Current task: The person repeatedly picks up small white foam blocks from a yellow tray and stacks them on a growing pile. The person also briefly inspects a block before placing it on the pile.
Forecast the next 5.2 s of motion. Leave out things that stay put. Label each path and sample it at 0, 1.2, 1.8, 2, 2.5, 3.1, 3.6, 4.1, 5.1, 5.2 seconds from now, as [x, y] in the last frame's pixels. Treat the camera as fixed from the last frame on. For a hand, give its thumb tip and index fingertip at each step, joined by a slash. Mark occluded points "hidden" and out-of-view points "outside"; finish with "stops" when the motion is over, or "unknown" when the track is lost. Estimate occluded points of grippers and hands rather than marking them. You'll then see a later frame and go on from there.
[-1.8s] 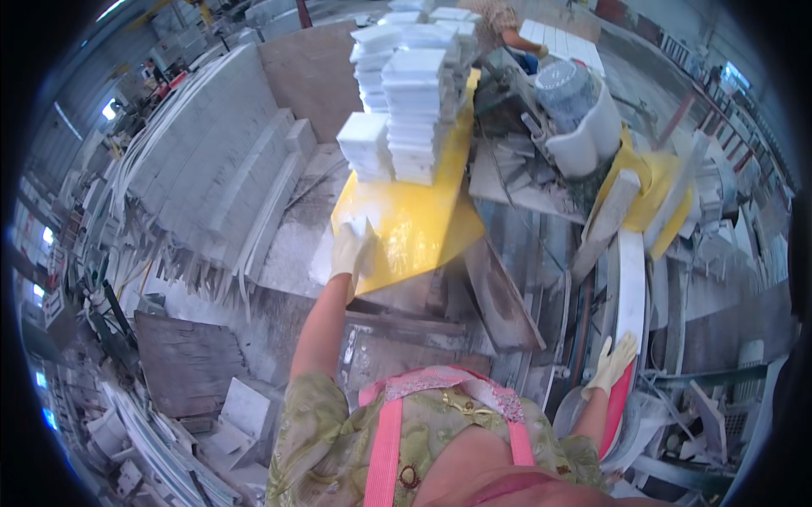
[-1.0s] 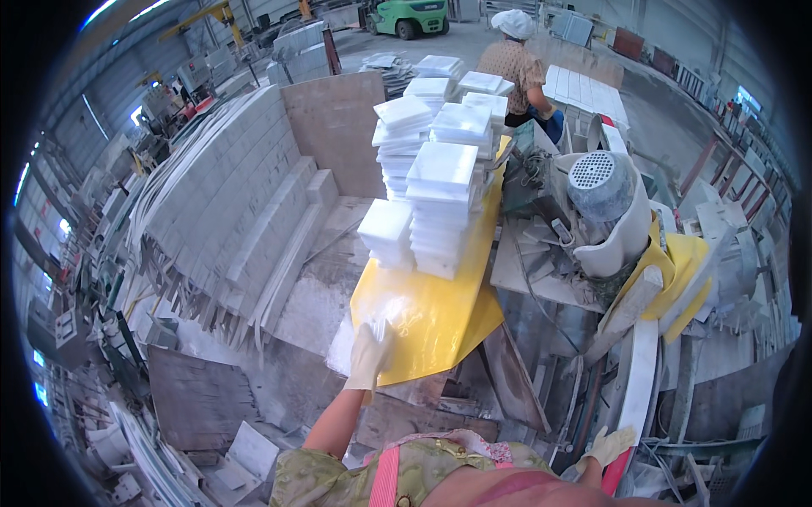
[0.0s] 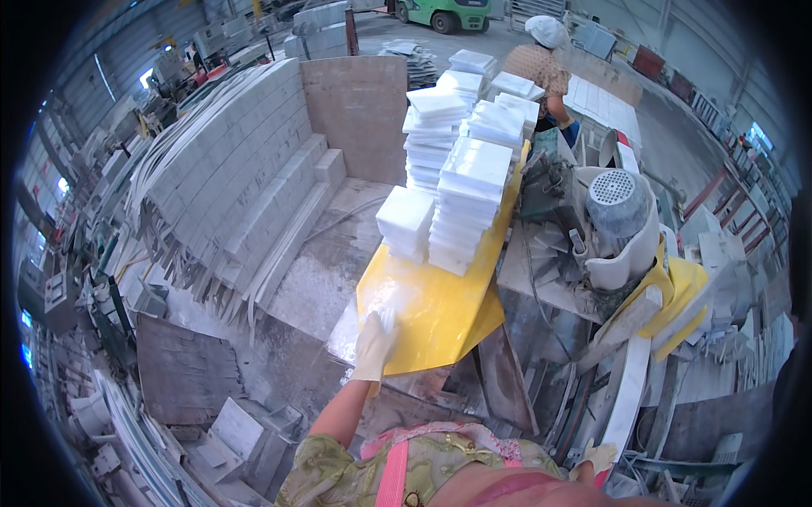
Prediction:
bunch of white square tiles: hidden hidden hidden hidden hidden hidden [615, 429] [625, 414] [391, 307] [391, 306]
left hand: [399, 325]/[378, 322] [398, 325]/[381, 319] [399, 323]/[380, 316] [398, 320]/[379, 313] [398, 319]/[379, 308] [386, 310]/[377, 296] [389, 318]/[376, 306] [397, 311]/[378, 306] [404, 317]/[383, 303] [406, 317]/[382, 302]
right hand: [591, 440]/[614, 446] [585, 448]/[609, 451] [586, 449]/[610, 454] [588, 450]/[608, 455] [583, 487]/[607, 471] [589, 467]/[613, 456] [594, 449]/[621, 426] [616, 420]/[629, 414] [400, 328]/[402, 311] [408, 332]/[410, 316]

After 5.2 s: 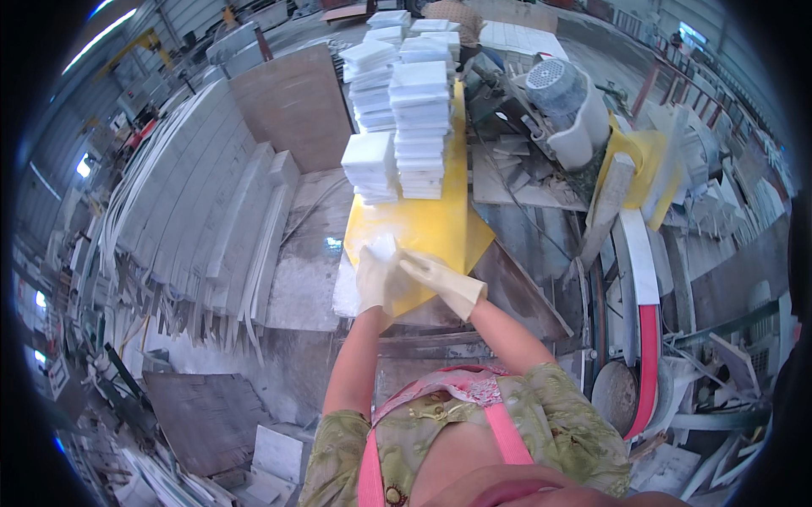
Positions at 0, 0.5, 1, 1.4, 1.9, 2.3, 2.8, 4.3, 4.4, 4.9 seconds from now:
right hand: [407, 264]/[403, 252] [629, 300]/[647, 296] [620, 323]/[645, 311] [617, 323]/[646, 315] [618, 327]/[647, 319] [617, 331]/[646, 322] unknown

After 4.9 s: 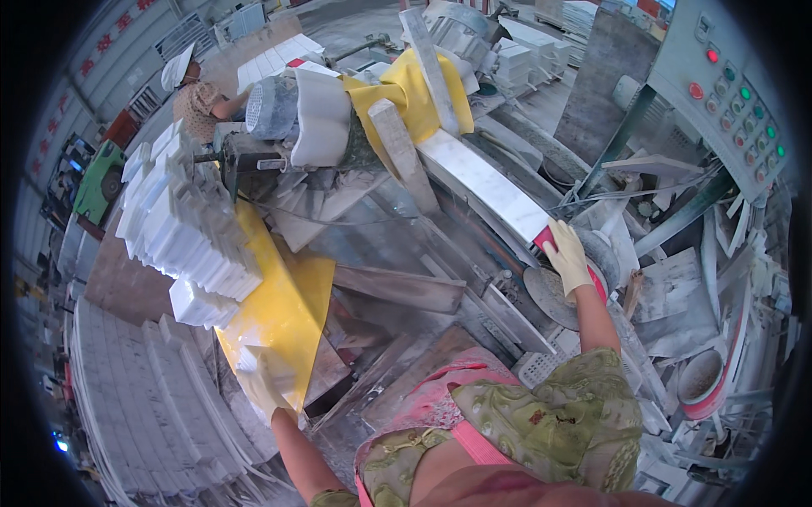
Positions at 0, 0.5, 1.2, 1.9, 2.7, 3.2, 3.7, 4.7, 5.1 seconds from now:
bunch of white square tiles: [530, 224] [517, 201] [504, 187] [288, 325] hidden hidden hidden hidden hidden
bunch of white square tiles: hidden hidden hidden hidden hidden [476, 176] [487, 189] [506, 206] [498, 201]
left hand: [261, 357]/[244, 362] [266, 352]/[249, 366] [268, 347]/[255, 362] [269, 342]/[255, 358] [269, 351]/[246, 365] [256, 357]/[234, 367] [254, 365]/[226, 383] [251, 355]/[243, 360] [254, 355]/[243, 361]
right hand: [547, 243]/[552, 219] [532, 226]/[528, 200] [504, 191]/[493, 172] [291, 323]/[290, 314] [330, 297]/[324, 287] [474, 184]/[480, 167] [440, 179]/[446, 153] [532, 249]/[523, 212] [525, 220]/[514, 200]

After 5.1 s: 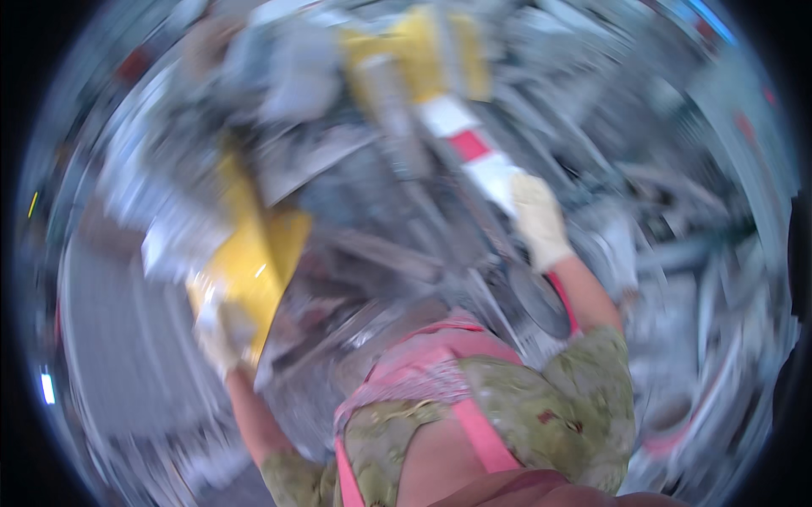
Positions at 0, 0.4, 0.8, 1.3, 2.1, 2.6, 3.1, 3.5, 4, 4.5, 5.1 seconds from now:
small stack of white square tiles: [225, 323] [225, 323] [225, 323] [225, 323] [225, 323] [225, 323] [218, 331] [212, 336] [130, 237] [142, 229] [139, 225]
bunch of white square tiles: [497, 181] [503, 174] [496, 159] [289, 245] [222, 304] hidden hidden hidden hidden hidden hidden
left hand: [219, 306]/[211, 309] [228, 298]/[208, 319] [230, 296]/[206, 317] [237, 299]/[206, 310] [226, 290]/[220, 311] [242, 301]/[211, 320] [211, 330]/[218, 318] [203, 337]/[210, 322] [122, 232]/[137, 222] [134, 219]/[153, 215] [134, 220]/[156, 213]
right hand: [522, 208]/[515, 184] [517, 193]/[500, 156] [497, 173]/[497, 148] [290, 241]/[286, 238] [256, 322]/[251, 292] [303, 298]/[295, 284] [234, 304]/[238, 306] [228, 331]/[229, 313] [133, 222]/[152, 217] [152, 230]/[161, 207] [144, 213]/[163, 203]

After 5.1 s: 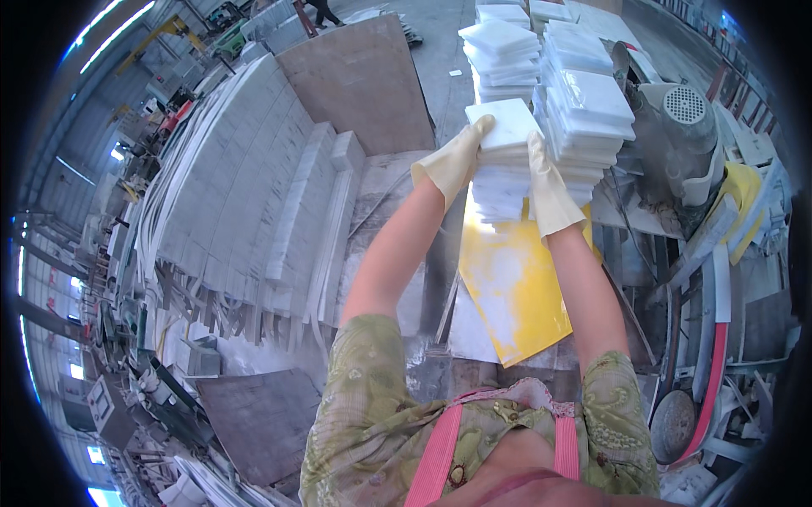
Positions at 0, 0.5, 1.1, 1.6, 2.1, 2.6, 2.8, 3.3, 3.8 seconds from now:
left hand: [492, 116]/[499, 130] [490, 118]/[493, 130] [438, 188]/[448, 182] [552, 321]/[546, 344] [643, 331]/[636, 350] [690, 361]/[691, 361] [701, 363]/[696, 362] [709, 404]/[717, 398] [705, 424]/[714, 403]
right hand: [538, 133]/[526, 133] [537, 166]/[535, 152] [650, 349]/[642, 344] [655, 352]/[647, 348] [694, 370]/[684, 367] [669, 484]/[667, 478] outside [609, 465]/[604, 470] [615, 438]/[618, 453]

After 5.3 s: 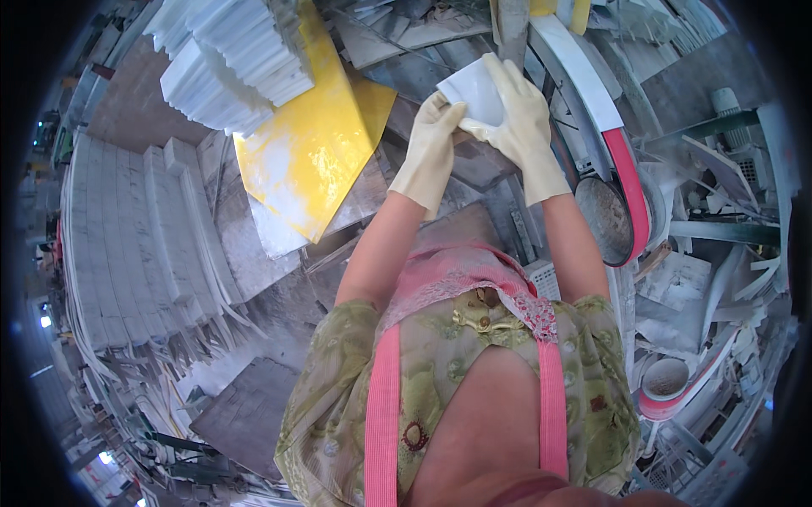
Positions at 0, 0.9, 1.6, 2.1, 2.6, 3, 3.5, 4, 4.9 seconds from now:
single white square tile: [472, 93] [454, 89] [408, 100] [401, 127] [302, 172] [293, 164] [291, 173] [292, 175] hidden
bunch of white square tiles: hidden hidden hidden hidden [609, 136] [603, 129] [599, 111] [591, 94] [296, 150]
left hand: [464, 105]/[466, 91] [439, 108]/[430, 95] [403, 120]/[396, 107] [379, 133]/[383, 131] [283, 157]/[292, 167] [288, 148]/[294, 161] [277, 163]/[280, 164] [277, 165]/[279, 166] [283, 157]/[299, 163]
right hand: [474, 118]/[495, 58] [479, 69]/[478, 53] [440, 77]/[433, 78] [452, 103]/[438, 107] [614, 180]/[629, 152] [593, 148]/[604, 122] [591, 131]/[595, 103] [589, 116]/[587, 92] [286, 162]/[297, 153]

